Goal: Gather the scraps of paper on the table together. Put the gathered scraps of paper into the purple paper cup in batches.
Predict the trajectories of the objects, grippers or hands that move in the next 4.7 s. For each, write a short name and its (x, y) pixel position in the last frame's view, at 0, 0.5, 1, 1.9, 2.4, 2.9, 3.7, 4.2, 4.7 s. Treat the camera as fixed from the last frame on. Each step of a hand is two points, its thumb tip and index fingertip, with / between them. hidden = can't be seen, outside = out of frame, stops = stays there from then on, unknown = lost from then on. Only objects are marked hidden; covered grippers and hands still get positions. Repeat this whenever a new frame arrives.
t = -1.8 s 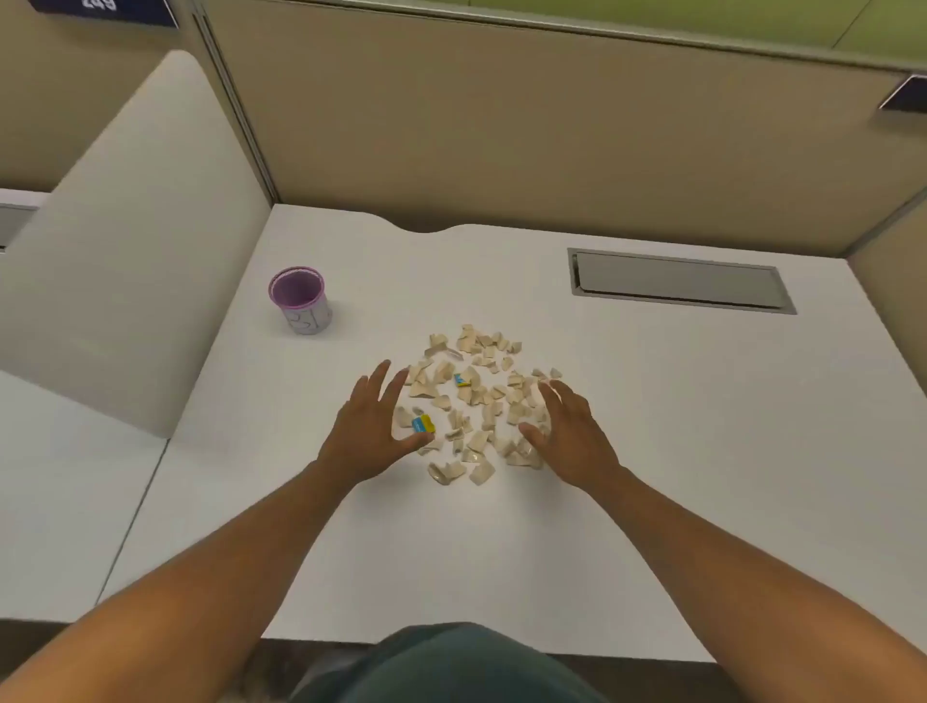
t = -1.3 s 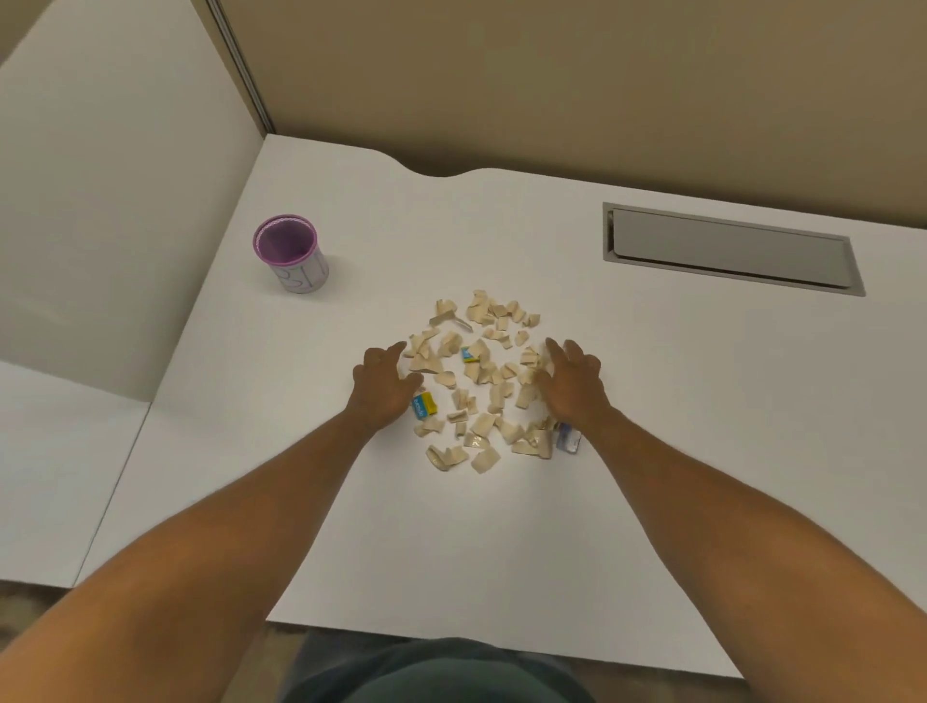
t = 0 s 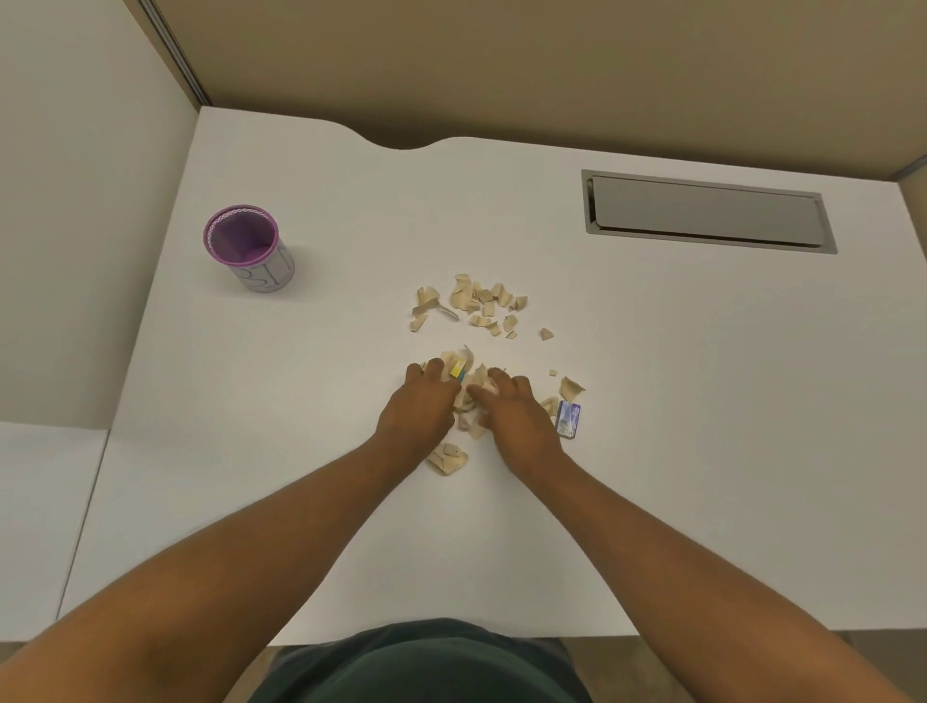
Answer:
pile of beige paper scraps: (469, 397) (447, 457) stops
handful of beige paper scraps: hidden (431, 379) (262, 225) (255, 245) (255, 245) hidden hidden hidden hidden
handful of beige paper scraps: hidden (481, 398) (483, 397) (489, 393) (290, 234) (238, 243) (252, 241) stops
left hand: (440, 403)/(449, 385) (421, 385)/(428, 381) (255, 240)/(247, 234) (223, 197)/(217, 211) (356, 440)/(317, 357) (359, 462)/(315, 358) (360, 461)/(316, 356) (359, 460)/(317, 359) (357, 456)/(312, 353)
right hand: (490, 419)/(473, 390) (510, 407)/(488, 402) (507, 402)/(486, 397) (513, 404)/(491, 398) (307, 236)/(285, 236) (247, 249)/(249, 239) (270, 323)/(241, 313) (287, 323)/(271, 314) (259, 210)/(249, 212)

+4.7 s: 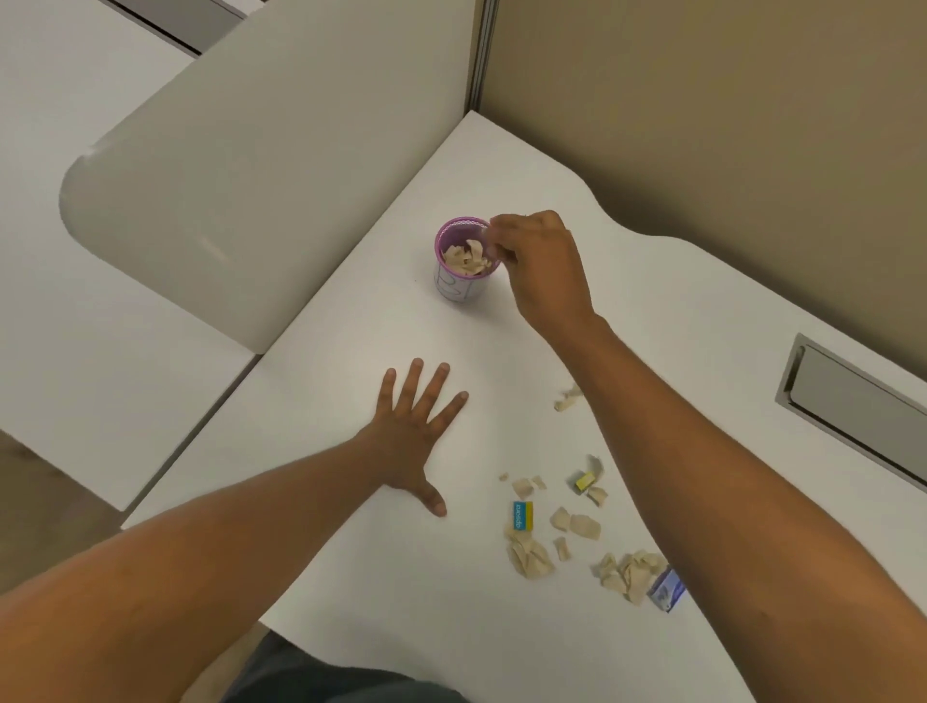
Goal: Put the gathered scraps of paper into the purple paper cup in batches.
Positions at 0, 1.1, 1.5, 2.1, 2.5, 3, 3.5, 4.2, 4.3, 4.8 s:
pile of beige paper scraps: (532, 555) (600, 529) (596, 534) (606, 526) (613, 537) (616, 539) (537, 559) stops
handful of beige paper scraps: hidden hidden hidden hidden hidden hidden (577, 487) (483, 250) (484, 250) (472, 256)
handful of beige paper scraps: hidden hidden hidden hidden hidden hidden (649, 549) (634, 568) (632, 572) (614, 544)
left hand: (452, 507)/(457, 381) (592, 488)/(592, 415) (573, 515)/(576, 469) (574, 554)/(579, 500) (594, 565)/(622, 501) (596, 530)/(594, 526) (585, 508)/(586, 489) (489, 246)/(481, 237) (485, 255)/(476, 242) (480, 236)/(495, 225)
right hand: (503, 245)/(490, 240) (693, 500)/(686, 463) (642, 543)/(633, 500) (617, 562)/(630, 504) (608, 578)/(629, 493) (631, 551)/(622, 537) (646, 542)/(647, 527) (626, 557)/(633, 544) (627, 562)/(632, 549) (607, 540)/(611, 524)

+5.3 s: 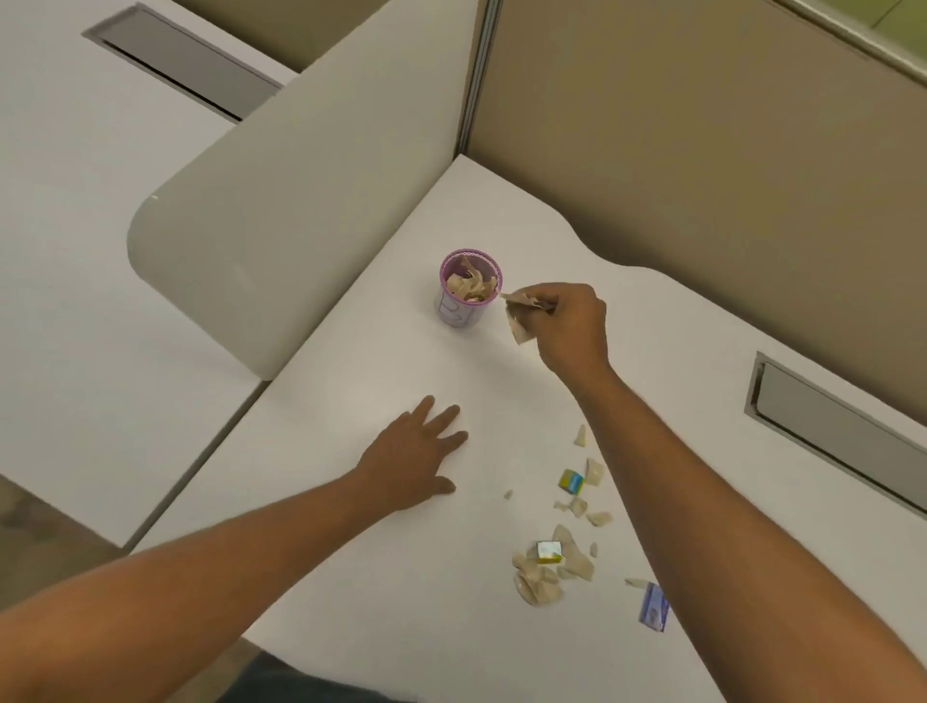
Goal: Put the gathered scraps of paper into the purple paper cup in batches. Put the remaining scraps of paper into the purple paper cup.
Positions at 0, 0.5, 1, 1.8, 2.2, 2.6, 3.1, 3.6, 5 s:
handful of beige paper scraps: (520, 315) (458, 280) (470, 285) (470, 285) (470, 285) (470, 285) (470, 285) hidden hidden
blue and yellow paper scrap: (571, 481) (571, 481) (571, 481) (578, 501) (582, 512) (576, 511) (519, 300) hidden (451, 281)
left hand: (454, 485)/(462, 429) (450, 498)/(467, 429) (451, 501)/(468, 429) (456, 506)/(468, 430) (448, 559)/(475, 438) (441, 569)/(472, 436) (441, 571)/(472, 431) (433, 567)/(470, 434) (459, 584)/(477, 435)
right hand: (525, 309)/(514, 301) (474, 281)/(468, 283) (511, 278)/(493, 254) (593, 507)/(587, 492) (592, 552)/(569, 506) (581, 518)/(570, 500) (513, 306)/(504, 293) (471, 301)/(464, 289) (663, 521)/(674, 490)

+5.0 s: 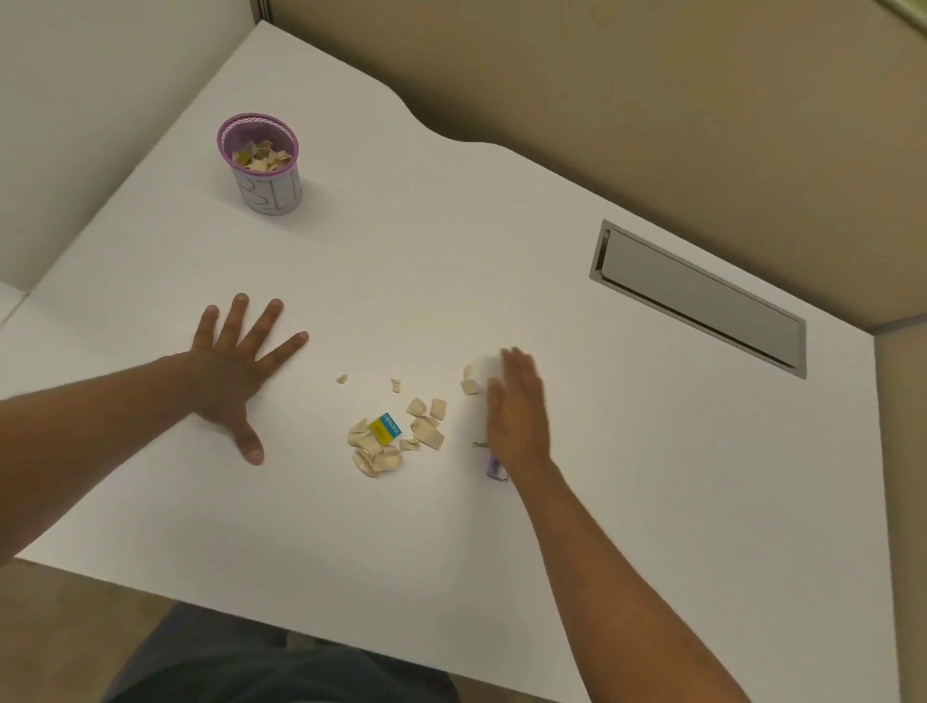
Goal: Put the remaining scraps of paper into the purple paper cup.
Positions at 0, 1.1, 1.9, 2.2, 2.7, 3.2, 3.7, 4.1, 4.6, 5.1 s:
pile of beige paper scraps: (391, 441) (380, 437) (382, 408) (382, 408) (382, 408) (382, 408) (382, 408) (362, 411) (354, 423) (354, 423)
handful of beige paper scraps: hidden hidden (429, 425) (424, 421) (318, 198) (253, 159) (261, 146) stops
blue and yellow paper scrap: (384, 429) (384, 429) (384, 429) (384, 429) (384, 429) (384, 429) (384, 429) (383, 419) (382, 408) (303, 265)
right hand: (496, 379)/(510, 351) (427, 433)/(419, 421) (450, 451)/(430, 445) (437, 429)/(418, 426) (319, 194)/(309, 179) (271, 172)/(254, 160) (319, 122)/(288, 119) (335, 422)/(370, 365) (399, 426)/(391, 433) (305, 213)/(299, 213)

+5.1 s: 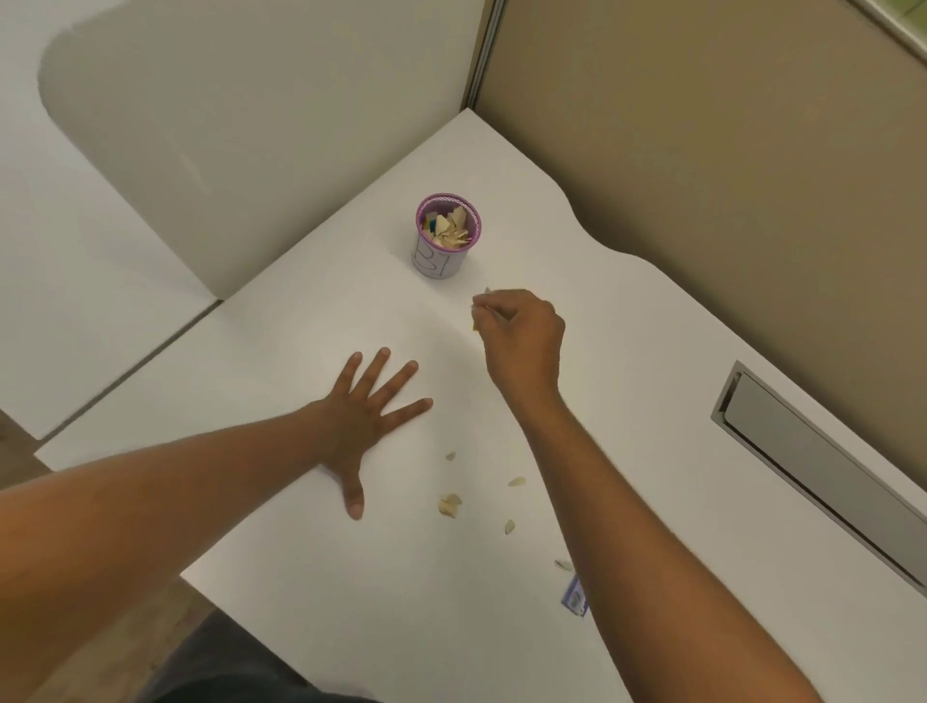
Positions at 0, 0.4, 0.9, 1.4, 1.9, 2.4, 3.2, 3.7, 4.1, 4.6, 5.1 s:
pile of beige paper scraps: (450, 504) (450, 504) (450, 504) (450, 504) (478, 519) (491, 519) (488, 516) (500, 514) (497, 498) (459, 223) (456, 202)
blue and yellow paper scrap: (452, 343) (430, 223) (445, 237) (445, 237) (445, 237) (445, 237) (445, 237) (445, 237) (445, 237) hidden hidden
blue and white paper scrap: (577, 594) (577, 594) (577, 594) (581, 586) (566, 551) (591, 570) (591, 570) (591, 570) (576, 564) (567, 551) (547, 516)
left hand: (363, 517)/(424, 388) (358, 512)/(423, 388) (365, 515)/(425, 384) (402, 528)/(429, 407) (476, 530)/(490, 469) (476, 541)/(502, 468) (462, 532)/(494, 471) (481, 515)/(482, 518) (487, 493)/(469, 508) (442, 222)/(448, 222) (448, 197)/(451, 192)
right hand: (483, 309)/(476, 305) (447, 239)/(434, 229) (547, 280)/(532, 261) (550, 605)/(577, 565) (547, 566)/(572, 529) (538, 522)/(533, 472) (502, 544)/(523, 517) (555, 591)/(552, 574) (555, 569)/(581, 542) (561, 568)/(567, 533) (535, 529)/(553, 495)

